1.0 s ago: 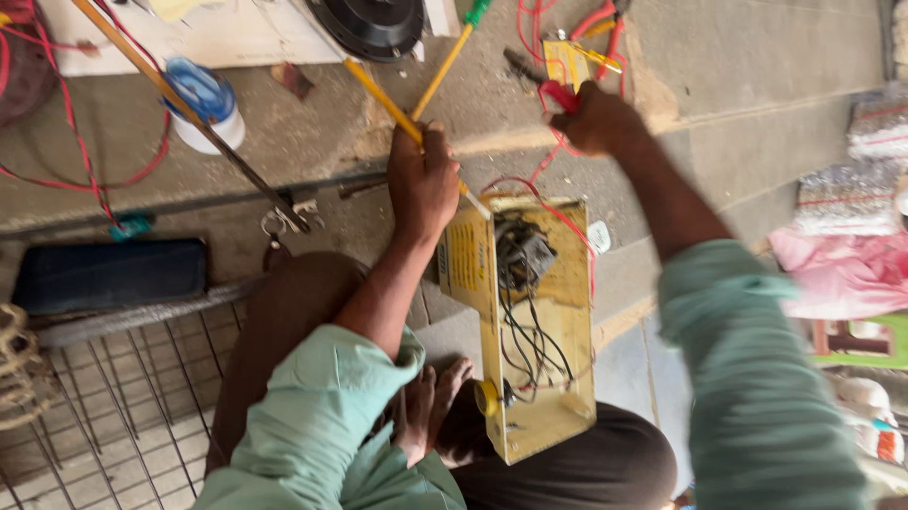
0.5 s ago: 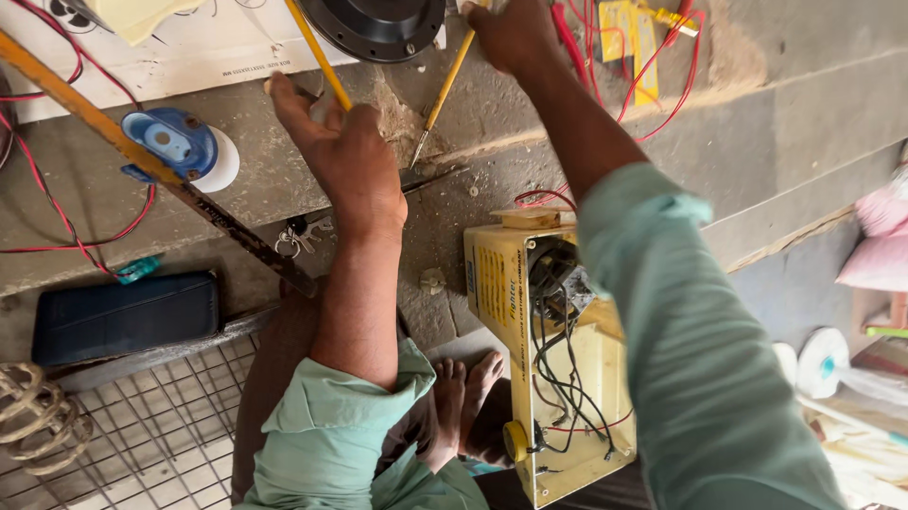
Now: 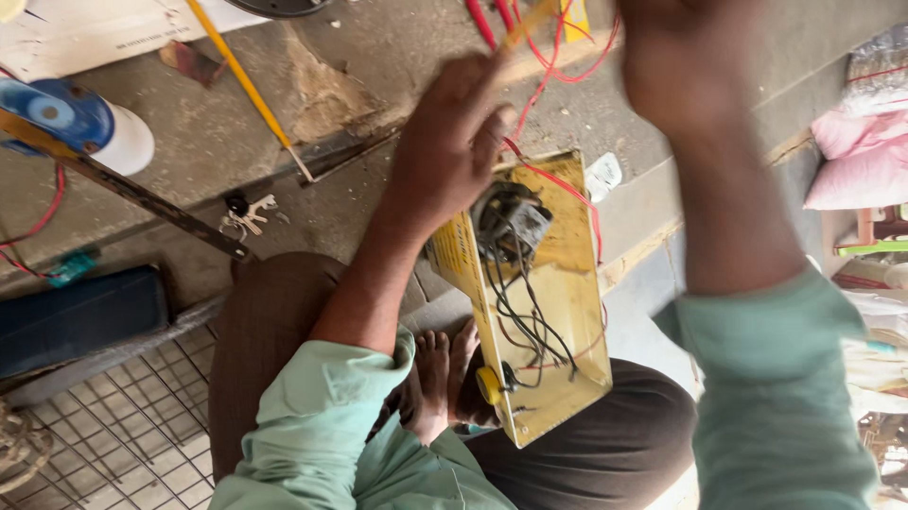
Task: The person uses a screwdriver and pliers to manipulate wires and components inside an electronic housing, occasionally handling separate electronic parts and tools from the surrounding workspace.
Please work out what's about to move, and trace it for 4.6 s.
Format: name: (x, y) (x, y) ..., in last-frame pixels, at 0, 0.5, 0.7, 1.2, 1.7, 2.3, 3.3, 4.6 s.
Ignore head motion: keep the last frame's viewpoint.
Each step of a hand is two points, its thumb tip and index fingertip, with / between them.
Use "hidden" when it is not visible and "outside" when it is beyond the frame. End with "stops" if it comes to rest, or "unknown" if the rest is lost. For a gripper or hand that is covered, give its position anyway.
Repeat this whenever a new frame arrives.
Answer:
yellow-shaft screwdriver with green handle: (536, 17) (811, 267) (725, 197) (664, 169) (656, 165) (670, 189) (707, 208) (710, 191)
left hand: (506, 110)/(503, 58) (590, 192)/(596, 184) (568, 206)/(574, 194) (575, 213)/(578, 193) (574, 214)/(576, 197) (568, 212)/(577, 193) (608, 217)/(598, 196) (601, 226)/(592, 192)
right hand: (664, 15)/(677, 5) (747, 177)/(839, 147) (764, 187)/(824, 160) (814, 192)/(819, 157) (787, 199)/(794, 167) (745, 148)/(760, 120) (682, 185)/(703, 169) (648, 198)/(675, 167)

